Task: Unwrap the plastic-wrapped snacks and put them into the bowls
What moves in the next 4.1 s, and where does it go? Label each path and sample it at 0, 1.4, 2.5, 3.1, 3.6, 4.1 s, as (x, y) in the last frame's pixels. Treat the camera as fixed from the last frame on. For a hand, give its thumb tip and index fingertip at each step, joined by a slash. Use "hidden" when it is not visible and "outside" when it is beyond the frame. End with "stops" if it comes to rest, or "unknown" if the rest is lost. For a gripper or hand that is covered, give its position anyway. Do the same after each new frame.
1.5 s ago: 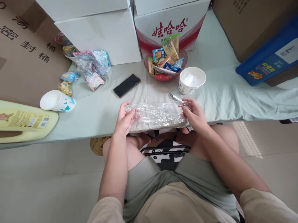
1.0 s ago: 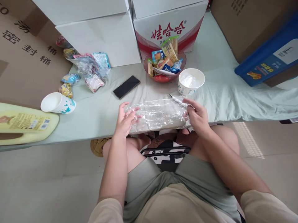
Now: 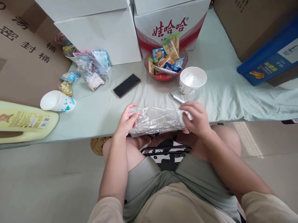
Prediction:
clear plastic wrap: (157, 120) (160, 116) (161, 121) (159, 117) (161, 125) (162, 118)
left hand: (140, 113)/(137, 106) (154, 116)/(147, 106) (153, 120)/(148, 105) (154, 120)/(153, 114) (156, 122)/(155, 124) (158, 119)/(156, 118)
right hand: (184, 113)/(178, 109) (165, 119)/(169, 118) (171, 117)/(172, 107) (168, 120)/(166, 114) (168, 126)/(168, 126) (168, 118)/(168, 118)

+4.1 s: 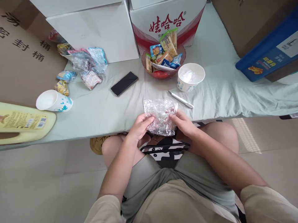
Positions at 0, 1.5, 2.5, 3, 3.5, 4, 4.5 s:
clear plastic wrap: (160, 116) (160, 122) (160, 119) (165, 111) (160, 116) (159, 116) (169, 78)
left hand: (156, 117)/(154, 116) (150, 121)/(152, 118) (151, 119)/(151, 117) (145, 113)/(143, 111) (160, 121)/(160, 116) (161, 119)/(157, 115) (169, 82)/(162, 79)
right hand: (166, 116)/(166, 116) (174, 110)/(172, 117) (169, 118)/(168, 110) (168, 114)/(172, 114) (160, 121)/(160, 121) (164, 119)/(163, 112) (169, 106)/(167, 108)

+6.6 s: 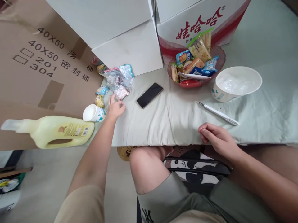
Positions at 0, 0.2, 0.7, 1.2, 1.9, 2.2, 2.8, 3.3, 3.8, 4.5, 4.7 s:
clear plastic wrap: (121, 92) (120, 91) (128, 103) (142, 104) (191, 128) (179, 121) (180, 122) (182, 123) (181, 121) (176, 127) (181, 125)
brown snack packet: (121, 93) (120, 92) (129, 103) (142, 104) (191, 128) (180, 121) (180, 122) (182, 123) (182, 122) (183, 126) (189, 125)
white pen-shaped craft knife: (219, 113) (219, 113) (219, 113) (219, 113) (219, 113) (212, 109) (200, 121) (205, 122) (216, 112) (227, 118) (227, 118)
left hand: (123, 107)/(123, 105) (125, 103)/(125, 100) (128, 108)/(126, 102) (139, 113)/(138, 103) (191, 137)/(182, 118) (174, 124)/(165, 111) (178, 133)/(167, 114) (175, 131)/(169, 114) (179, 124)/(174, 114) (156, 121)/(151, 122) (153, 126)/(147, 119)
right hand: (197, 129)/(198, 135) (193, 130)/(194, 136) (196, 134)/(195, 139) (200, 135)/(197, 138) (197, 132)/(194, 128) (216, 122)/(209, 120) (217, 122)/(208, 124) (216, 125)/(213, 125) (217, 122)/(213, 118) (209, 127)/(206, 128) (222, 124)/(213, 124)

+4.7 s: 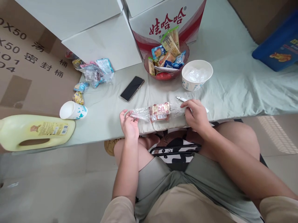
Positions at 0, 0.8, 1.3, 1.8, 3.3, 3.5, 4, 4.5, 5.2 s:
clear plastic wrap: (154, 113) (158, 113) (157, 113) (159, 117) (162, 129) (160, 129) (159, 123) (162, 117) (156, 122)
brown snack packet: (160, 111) (159, 112) (159, 111) (160, 112) (164, 121) (165, 122) (172, 113) (180, 79) (161, 60)
left hand: (132, 117)/(127, 111) (143, 115)/(144, 114) (139, 116)/(141, 116) (135, 117)/(137, 115) (159, 130)/(156, 116) (156, 123)/(155, 115) (147, 118)/(147, 113) (143, 121)/(145, 114) (146, 118)/(146, 117)
right hand: (187, 109)/(181, 109) (178, 112)/(176, 114) (184, 112)/(181, 109) (181, 113)/(178, 112) (167, 127)/(164, 116) (169, 126)/(162, 111) (170, 117)/(164, 111) (172, 75)/(170, 78) (169, 123)/(162, 120)

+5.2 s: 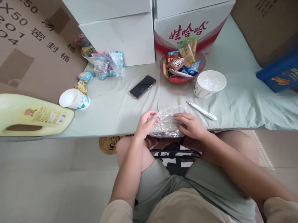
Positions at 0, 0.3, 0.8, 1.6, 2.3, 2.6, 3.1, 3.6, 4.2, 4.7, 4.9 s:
clear plastic wrap: (167, 122) (160, 127) (167, 122) (165, 123) (162, 124) (167, 123) (162, 117) (162, 116) (167, 128) (170, 129) (171, 128)
left hand: (158, 117)/(158, 115) (139, 112)/(138, 113) (153, 112)/(149, 110) (149, 140)/(155, 134) (132, 144)/(135, 144) (152, 130)/(155, 129) (149, 115)/(148, 106) (149, 114)/(148, 106) (152, 120)/(152, 115) (152, 125)/(153, 124) (148, 126)/(144, 126)
right hand: (180, 125)/(172, 121) (185, 127)/(172, 114) (184, 122)/(179, 112) (185, 122)/(179, 116) (183, 122)/(179, 116) (185, 120)/(178, 114) (183, 134)/(175, 116) (183, 137)/(180, 135) (181, 124)/(178, 122) (185, 122)/(183, 122) (191, 119)/(190, 121)

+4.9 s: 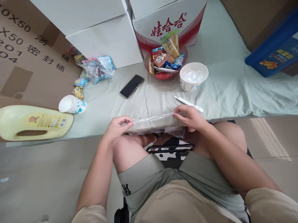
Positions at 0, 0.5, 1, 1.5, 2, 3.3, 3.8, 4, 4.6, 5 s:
clear plastic wrap: (155, 124) (157, 121) (154, 129) (160, 118) (155, 126) (159, 123) (161, 120) stops
left hand: (134, 124)/(131, 124) (135, 107)/(131, 108) (149, 115)/(146, 115) (155, 118)/(161, 116) (146, 123)/(147, 121) (153, 118)/(154, 116) (154, 118)/(152, 120) (155, 119)/(149, 115) (156, 119)/(149, 115) (151, 118)/(143, 112)
right hand: (173, 114)/(173, 116) (178, 107)/(179, 101) (163, 130)/(160, 126) (167, 113)/(170, 115) (172, 120)/(165, 120) (165, 119)/(166, 122) (167, 113)/(167, 116) stops

